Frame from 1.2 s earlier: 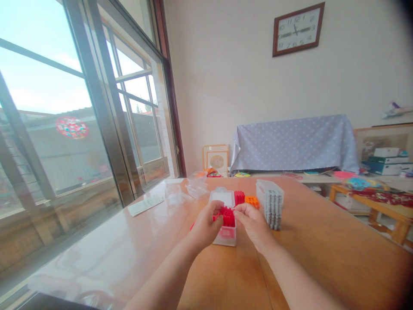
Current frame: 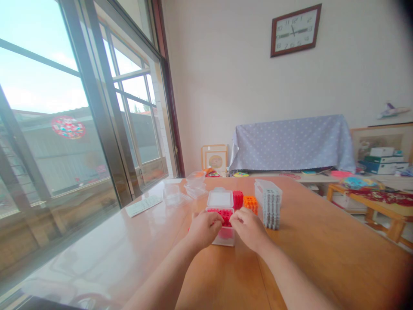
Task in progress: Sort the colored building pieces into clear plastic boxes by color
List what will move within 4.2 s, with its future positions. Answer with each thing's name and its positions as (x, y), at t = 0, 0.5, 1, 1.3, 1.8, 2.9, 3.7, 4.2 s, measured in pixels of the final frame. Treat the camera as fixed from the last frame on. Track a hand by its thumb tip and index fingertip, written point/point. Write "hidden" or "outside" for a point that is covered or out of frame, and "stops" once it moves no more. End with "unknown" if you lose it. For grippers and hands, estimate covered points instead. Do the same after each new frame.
red building piece: hidden hidden (194, 229) (193, 228) (207, 213) (222, 218) stops
left hand: (219, 224)/(225, 229) (213, 219)/(217, 218) unknown
right hand: (235, 219)/(236, 227) (237, 216)/(236, 223) (235, 216)/(236, 223) (234, 216)/(235, 224) (231, 215)/(228, 213) (232, 218)/(230, 220) (231, 218)/(233, 226) (234, 223)/(232, 228)

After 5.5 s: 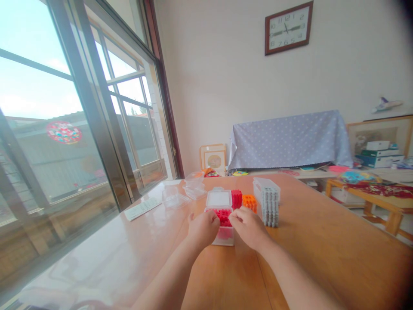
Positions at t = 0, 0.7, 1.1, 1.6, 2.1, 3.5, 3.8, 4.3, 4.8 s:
red building piece: hidden hidden hidden hidden (193, 231) hidden (190, 218) (208, 216) (208, 218)
left hand: (215, 220)/(216, 229) (216, 221)/(217, 229) (215, 222)/(216, 229) (215, 219)/(217, 226) (188, 221)/(190, 220) unknown

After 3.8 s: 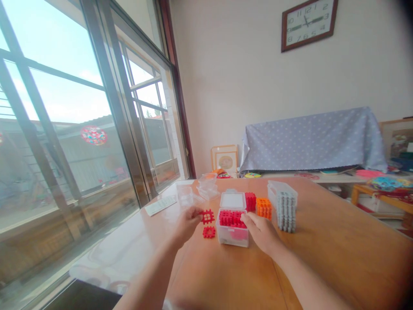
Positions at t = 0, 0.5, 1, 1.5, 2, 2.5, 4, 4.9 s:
red building piece: (207, 216) (224, 215) (224, 217) (226, 219) hidden hidden hidden hidden
red building piece: (209, 232) (209, 232) (209, 232) hidden hidden hidden (224, 216) (227, 218)
left hand: (203, 218)/(205, 217) (215, 217)/(219, 215) (217, 222)/(220, 222) (226, 223)/(229, 227) (226, 236)/(226, 234) (220, 233)/(223, 224) (216, 214)/(218, 213) (218, 219)/(223, 220)

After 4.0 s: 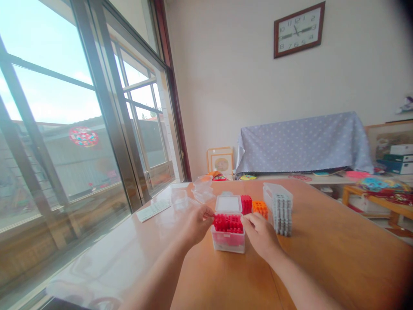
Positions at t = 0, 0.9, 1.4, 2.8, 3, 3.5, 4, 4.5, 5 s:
left hand: (211, 219)/(213, 218) (213, 225)/(219, 225) (219, 238)/(225, 230) (211, 220)/(210, 216) (216, 224)/(211, 214) (221, 241)/(217, 214) (217, 242)/(217, 217) (217, 240)/(217, 217) (204, 218)/(208, 208)
right hand: (244, 219)/(244, 227) (244, 219)/(243, 227) (244, 219)/(244, 227) (245, 217)/(245, 227) (247, 214)/(245, 221) (248, 210)/(249, 206) (235, 198)/(231, 204) (242, 196)/(236, 200) (235, 224)/(234, 214)

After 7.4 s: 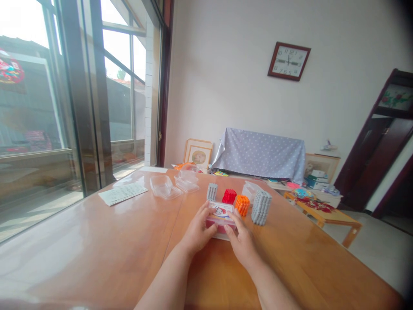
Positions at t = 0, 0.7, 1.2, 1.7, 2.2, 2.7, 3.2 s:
clear plastic box with labeled hinged lid: (221, 225) (222, 223) (223, 223) (260, 239) (310, 244) (317, 239) (296, 218)
left hand: (215, 226)/(217, 213) (213, 223)/(210, 204) (207, 208)/(209, 215) (240, 226)/(237, 237) (294, 229)/(289, 238) (282, 222)/(275, 230) (262, 218)/(255, 228)
right hand: (228, 227)/(229, 213) (231, 229)/(238, 209) (235, 221)/(234, 212) (265, 237)/(258, 228) (315, 246)/(305, 241) (305, 251)/(306, 260) (283, 229)/(285, 229)

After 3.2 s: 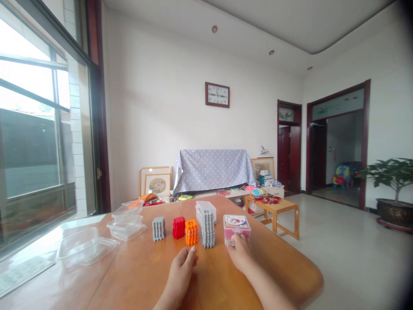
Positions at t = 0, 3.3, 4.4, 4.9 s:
tall stack of gray building pieces: (208, 229) (144, 257) (110, 266) (111, 266)
left hand: (198, 248)/(197, 261) (128, 258)/(150, 254) unknown
right hand: (231, 246)/(233, 245) (145, 255)/(144, 256) (107, 265)/(115, 263) (138, 240)/(143, 233)

